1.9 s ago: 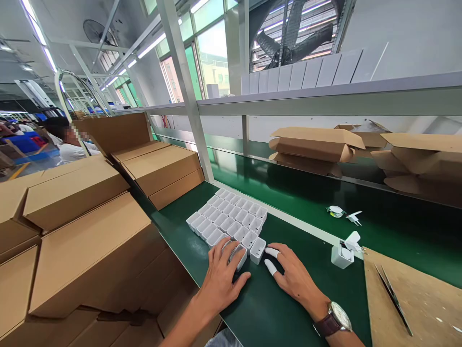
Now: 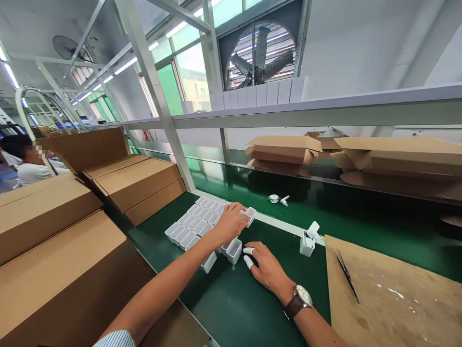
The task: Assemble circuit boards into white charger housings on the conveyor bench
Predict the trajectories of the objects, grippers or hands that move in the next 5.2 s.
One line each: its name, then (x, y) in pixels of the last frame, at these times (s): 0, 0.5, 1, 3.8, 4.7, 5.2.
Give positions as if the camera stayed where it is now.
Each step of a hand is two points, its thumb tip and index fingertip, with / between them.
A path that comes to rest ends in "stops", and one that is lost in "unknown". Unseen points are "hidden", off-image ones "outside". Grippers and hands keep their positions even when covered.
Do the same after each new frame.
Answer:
white charger housing: (234, 251) (235, 251) (242, 231) hidden (246, 232) (246, 232)
circuit board with round white pad and plug: (278, 200) (278, 200) (278, 200) (318, 190) (392, 300) (392, 300)
left hand: (245, 222)/(249, 223) (237, 246)/(235, 238) (238, 236)/(240, 237) (322, 194)/(314, 179) (319, 346)/(348, 343) unknown
right hand: (250, 256)/(242, 254) (250, 256)/(243, 252) (258, 249)/(250, 245) unknown

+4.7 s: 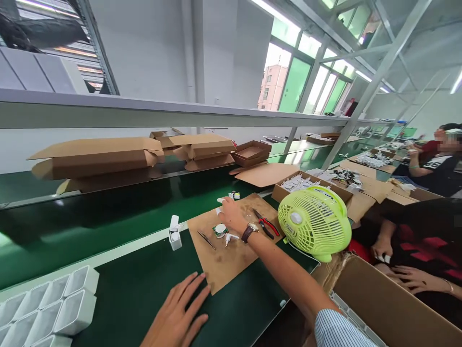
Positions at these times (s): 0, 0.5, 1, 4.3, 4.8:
circuit board with yellow transformer and plug: (234, 196) (231, 196) (228, 196) (240, 228) (240, 228)

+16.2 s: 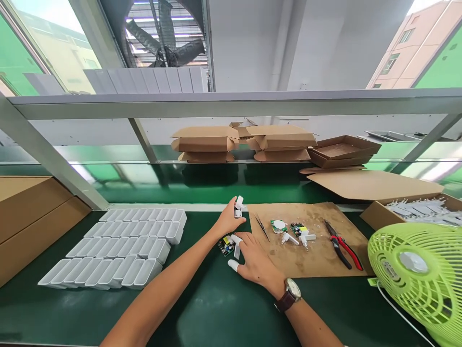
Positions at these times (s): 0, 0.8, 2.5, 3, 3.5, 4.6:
circuit board with yellow transformer and plug: (238, 211) (236, 211) (103, 313) (160, 312) (228, 283) (225, 276)
white charger housing: (238, 215) (234, 216) (243, 216) (240, 212) (249, 213) (205, 271)
left hand: (244, 219)/(236, 197) (237, 217)/(234, 211) (111, 319)/(94, 309) (146, 326)/(149, 311) (218, 290)/(226, 279) (215, 265)/(216, 248)
right hand: (233, 261)/(230, 243) (231, 251)/(233, 242) (238, 219)/(244, 216) (243, 211)/(243, 208) (252, 210)/(247, 209) (229, 249)/(223, 235)

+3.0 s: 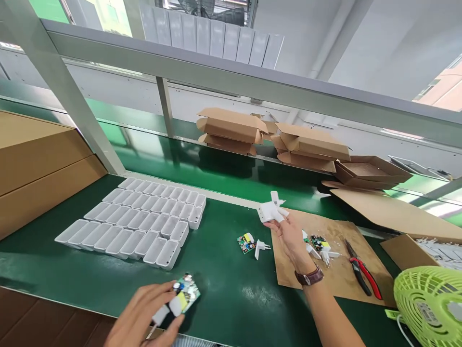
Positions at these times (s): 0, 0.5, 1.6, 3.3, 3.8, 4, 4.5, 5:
circuit board with yellow transformer and plug: (250, 244) (250, 244) (249, 244) (308, 227) stops
circuit board with yellow transformer and plug: (180, 297) (251, 283) (252, 276) (315, 236) stops
white charger housing: (267, 212) (279, 216) (232, 267) (240, 240) (239, 240) (239, 240) (238, 239) (232, 230)
circuit board with yellow transformer and plug: hidden hidden hidden (346, 205) (330, 204) (329, 203) (297, 207) (254, 240)
left hand: (168, 309)/(174, 296) (242, 288)/(253, 280) (241, 263)/(246, 247) (239, 249)/(240, 248) unknown
right hand: (272, 212)/(269, 208) (284, 215)/(277, 212) (248, 246)/(244, 231) (322, 224)/(312, 214) (317, 205)/(321, 204) (317, 200)/(322, 198) (295, 200)/(287, 195) (254, 248)/(250, 230)

